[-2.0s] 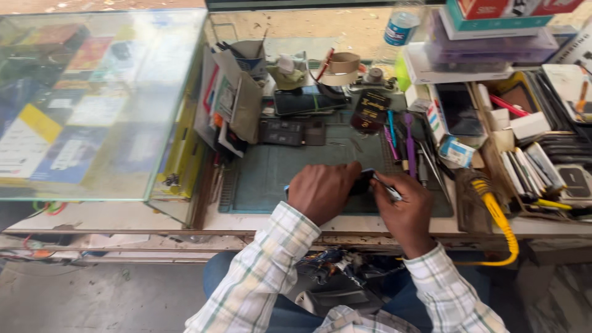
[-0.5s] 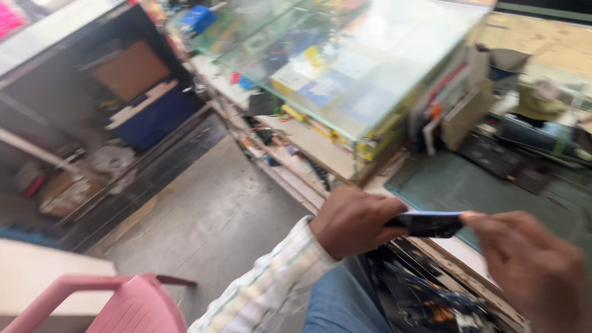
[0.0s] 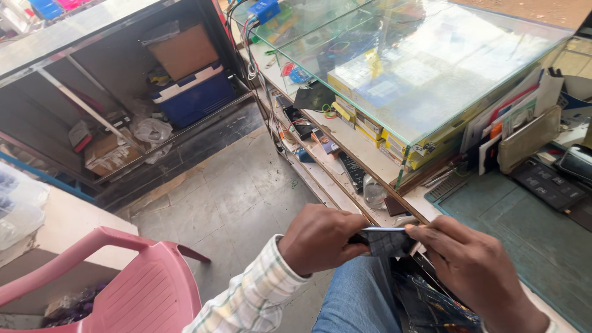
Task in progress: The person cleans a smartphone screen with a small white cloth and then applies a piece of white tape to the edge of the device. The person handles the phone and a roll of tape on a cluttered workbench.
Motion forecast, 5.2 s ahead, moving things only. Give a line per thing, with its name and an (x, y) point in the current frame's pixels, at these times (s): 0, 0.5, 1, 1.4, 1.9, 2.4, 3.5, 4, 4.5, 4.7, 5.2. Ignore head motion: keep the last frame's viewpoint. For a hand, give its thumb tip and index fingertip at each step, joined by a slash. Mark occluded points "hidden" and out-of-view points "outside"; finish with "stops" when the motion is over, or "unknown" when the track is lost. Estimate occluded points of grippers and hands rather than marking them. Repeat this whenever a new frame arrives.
pink-purple smartphone: (381, 240) (534, 260) outside (474, 246) (468, 255) (482, 267) outside (591, 265) (587, 265) (590, 267) outside
small white cloth scrap with printed back: hidden hidden hidden (542, 286) (535, 290) (553, 303) outside outside outside outside outside
left hand: (366, 252)/(359, 235) (504, 263)/(516, 239) (566, 275)/(586, 257) (457, 249)/(463, 232) (449, 258)/(454, 237) (465, 272)/(471, 248) (591, 278)/outside (580, 264)/(566, 247) (578, 265)/(562, 246) (580, 267)/(563, 248) outside
right hand: (420, 245)/(409, 227) (588, 275)/(586, 265) outside (520, 277)/(522, 256) (520, 279)/(513, 260) (534, 292)/(528, 271) outside outside outside outside outside

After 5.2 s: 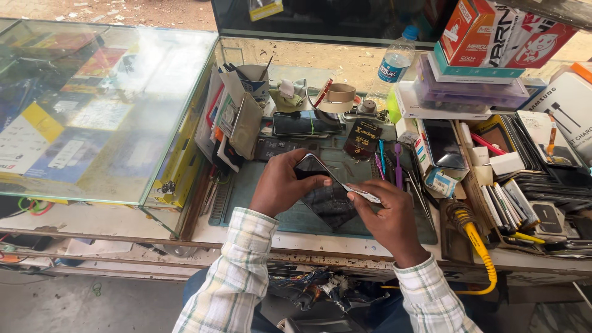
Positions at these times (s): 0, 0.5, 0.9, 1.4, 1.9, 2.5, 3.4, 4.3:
pink-purple smartphone: (328, 190) (330, 195) (333, 196) (325, 197) (311, 206) (318, 211) (344, 206) (358, 210)
small white cloth scrap with printed back: (364, 193) (362, 200) (359, 197) (349, 208) (337, 226) (344, 229) (368, 216) (366, 184)
left hand: (330, 184)/(316, 169) (337, 196)/(325, 178) (344, 203)/(330, 187) (336, 206)/(327, 192) (324, 216)/(323, 201) (329, 220)/(336, 205) (354, 214)/(354, 198) (356, 214)/(360, 196)
right hand: (348, 198)/(348, 184) (350, 196)/(347, 187) (345, 190)/(344, 180) (337, 204)/(342, 192) (331, 224)/(334, 208) (332, 224)/(338, 211) (359, 209)/(360, 192) (378, 197)/(376, 184)

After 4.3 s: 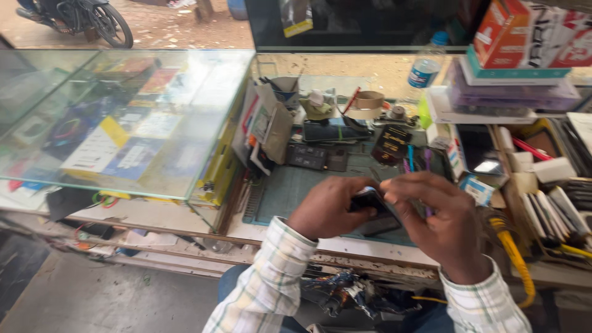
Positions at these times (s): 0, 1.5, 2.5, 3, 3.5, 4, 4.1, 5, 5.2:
pink-purple smartphone: (373, 209) (345, 209) (328, 183) (331, 191) (350, 211) (354, 224) stops
small white cloth scrap with printed back: (379, 183) (404, 219) (399, 208) (389, 201) stops
left hand: (373, 214)/(377, 196) (331, 215)/(325, 200) (328, 173)/(326, 163) (318, 180)/(312, 172) (318, 211)/(318, 197) (317, 234)/(327, 212) (317, 238)/(327, 212) (326, 246)/(323, 200) (329, 248)/(317, 192)
right hand: (391, 196)/(388, 183) (391, 219)/(385, 210) (388, 216)/(399, 193) (373, 203)/(384, 182) (379, 222)/(380, 207) (388, 243)/(384, 224) (388, 245)/(384, 226) (377, 159)/(377, 154) (367, 110)/(365, 97)

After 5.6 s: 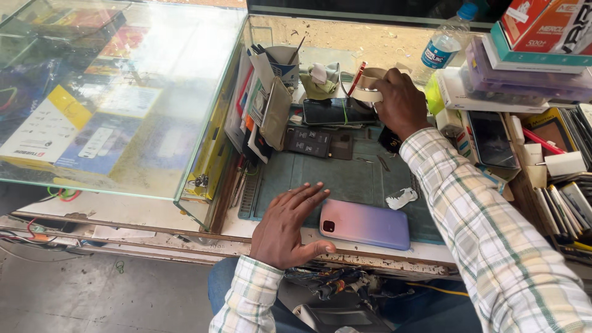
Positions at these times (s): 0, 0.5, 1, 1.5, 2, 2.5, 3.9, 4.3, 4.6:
roll of white masking tape: (369, 87) (397, 62) (405, 195) (382, 309) (369, 312) (354, 330) (356, 324) (354, 323) (351, 324)
left hand: (336, 253)/(323, 191) (320, 243)/(322, 190) (330, 236)/(319, 191) outside/(375, 326) outside/(364, 326) outside/(349, 316) outside outside outside
right hand: (378, 104)/(374, 90) (409, 65)/(416, 49) (423, 209)/(407, 191) (383, 307)/(371, 278) outside/(374, 280) outside/(371, 316) outside/(377, 326) outside/(374, 316) outside/(376, 321)

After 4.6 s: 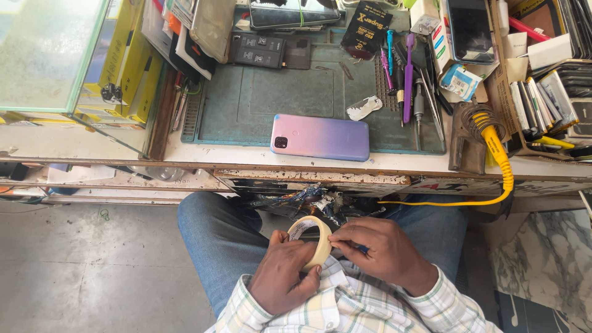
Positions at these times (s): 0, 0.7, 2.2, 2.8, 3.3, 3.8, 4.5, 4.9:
roll of white masking tape: (309, 241) (308, 243) (305, 248) (303, 244) (297, 240) (295, 240) (300, 244) (299, 243)
left hand: (317, 273)/(310, 267) (316, 273)/(314, 264) (312, 275)/(308, 268) (313, 255)/(307, 265) (310, 252)/(297, 263) (306, 244)/(299, 261) (306, 237)/(312, 246) (307, 235)/(312, 244)
right hand: (337, 247)/(334, 236) (340, 243)/(344, 233) (332, 254)/(333, 244) (337, 261)/(336, 249) (321, 264)/(327, 254) (318, 266)/(323, 256) (318, 254)/(322, 246) (318, 258)/(324, 254)

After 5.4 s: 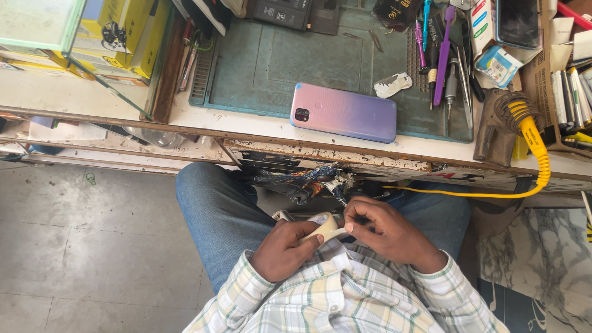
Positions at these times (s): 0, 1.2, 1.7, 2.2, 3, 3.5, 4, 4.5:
pink-purple smartphone: (343, 113) (343, 113) (343, 113) (343, 113) (355, 112) (346, 113) (343, 96) (345, 129)
roll of white masking tape: (318, 228) (251, 209) outside outside outside stops
small strip of white tape: (336, 232) (362, 214) (361, 210) (366, 204) (405, 133) (367, 113) (376, 86) (390, 111)
left hand: (322, 236)/(321, 243) (249, 221)/(251, 224) (349, 9)/outside outside (320, 136)/(334, 71) (312, 130)/(321, 97) (320, 98)/(319, 77) (313, 109)/(286, 78)
right hand: (345, 226)/(354, 228) (381, 217)/(377, 221) (376, 217)/(378, 217) (379, 212)/(382, 213) (404, 165)/(422, 143) (377, 146)/(386, 118) (385, 111)/(399, 85) (389, 143)/(411, 119)

